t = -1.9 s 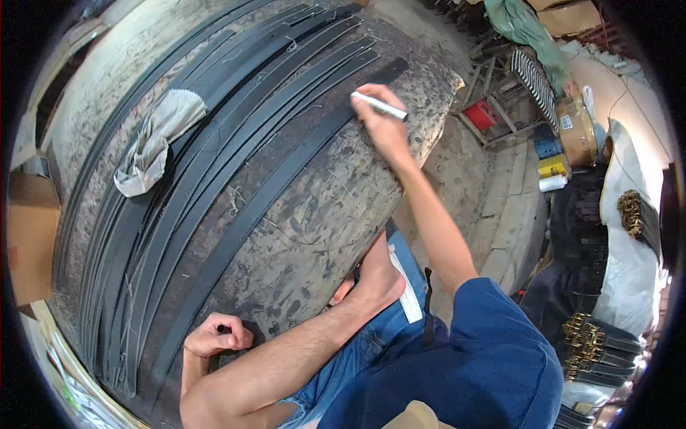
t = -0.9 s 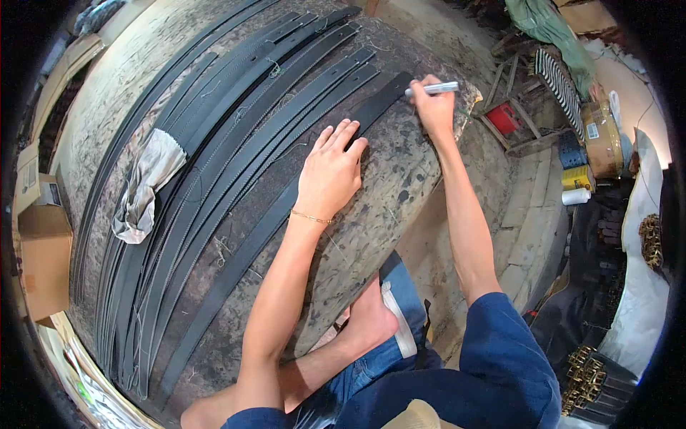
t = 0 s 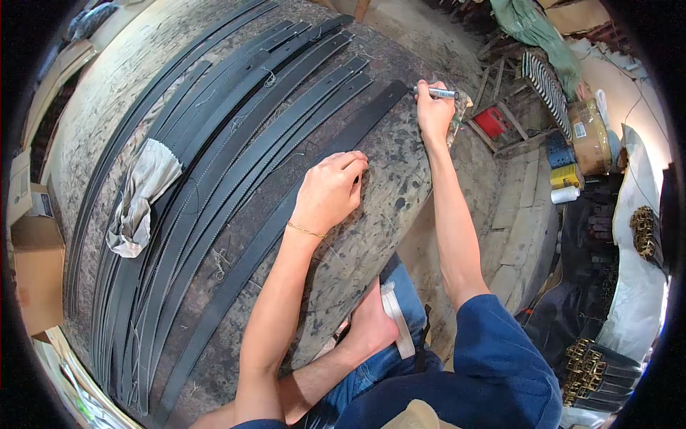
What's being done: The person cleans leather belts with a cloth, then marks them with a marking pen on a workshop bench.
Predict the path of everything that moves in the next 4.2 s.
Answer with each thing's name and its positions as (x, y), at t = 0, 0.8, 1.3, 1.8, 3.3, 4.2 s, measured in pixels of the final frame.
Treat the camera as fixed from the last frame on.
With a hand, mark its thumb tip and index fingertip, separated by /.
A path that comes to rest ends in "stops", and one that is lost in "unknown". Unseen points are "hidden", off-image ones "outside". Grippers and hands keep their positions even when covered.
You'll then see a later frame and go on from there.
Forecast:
left hand: (357, 174)/(361, 171) (358, 174)/(362, 169) (358, 174)/(361, 170) (358, 174)/(362, 168) (357, 173)/(361, 169) (375, 198)/(385, 182)
right hand: (421, 82)/(422, 91) (421, 81)/(423, 91) (417, 83)/(419, 96) (419, 82)/(422, 94) (415, 85)/(418, 99) (407, 91)/(416, 106)

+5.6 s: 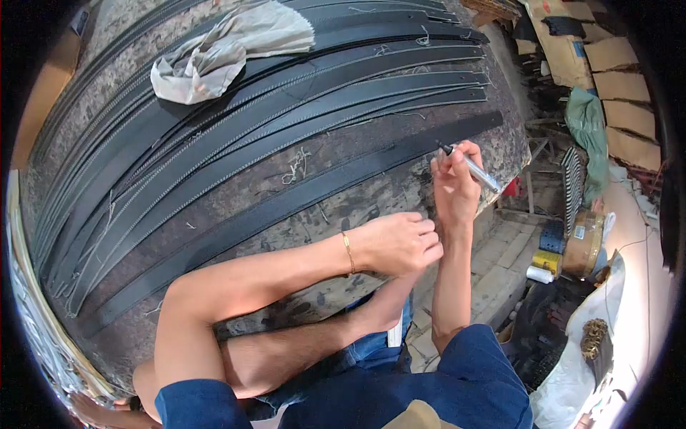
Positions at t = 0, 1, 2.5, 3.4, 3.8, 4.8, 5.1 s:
silver marker pen: (469, 166) (441, 160) (460, 166) (463, 153) (469, 154) (497, 160) (494, 155)
left hand: (418, 258)/(420, 248) (406, 261)/(402, 255) (401, 261)/(399, 255) (411, 262)/(404, 256) (412, 260)/(403, 255) (403, 258)/(400, 253) (403, 264)/(399, 257)
right hand: (453, 151)/(458, 149) (415, 139)/(422, 155) (435, 139)/(439, 151) (437, 137)/(441, 139) (444, 135)/(447, 137) (483, 140)/(483, 139) (479, 140)/(479, 135)

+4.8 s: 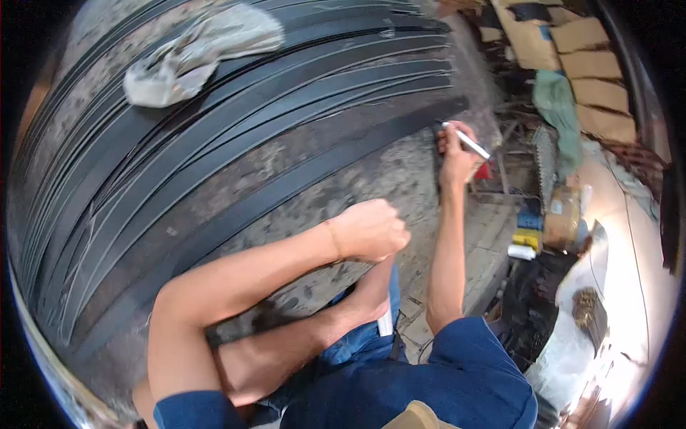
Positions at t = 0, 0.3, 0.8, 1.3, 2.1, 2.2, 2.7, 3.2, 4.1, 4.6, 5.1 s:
silver marker pen: (466, 140) (463, 137) (460, 137) (464, 138) (215, 212) (218, 212) (213, 221) (208, 218) (207, 228) stops
left hand: (383, 244)/(380, 239) (384, 249)/(380, 243) (190, 269)/(182, 254) (78, 288)/(75, 283) (117, 330)/(104, 319) stops
right hand: (451, 123)/(450, 122) (447, 123)/(447, 119) (445, 124)/(443, 119) (449, 122)/(446, 118) (192, 244)/(202, 234) (193, 246)/(206, 236) (196, 253)/(211, 240) (191, 252)/(208, 244) (190, 260)/(205, 248) stops

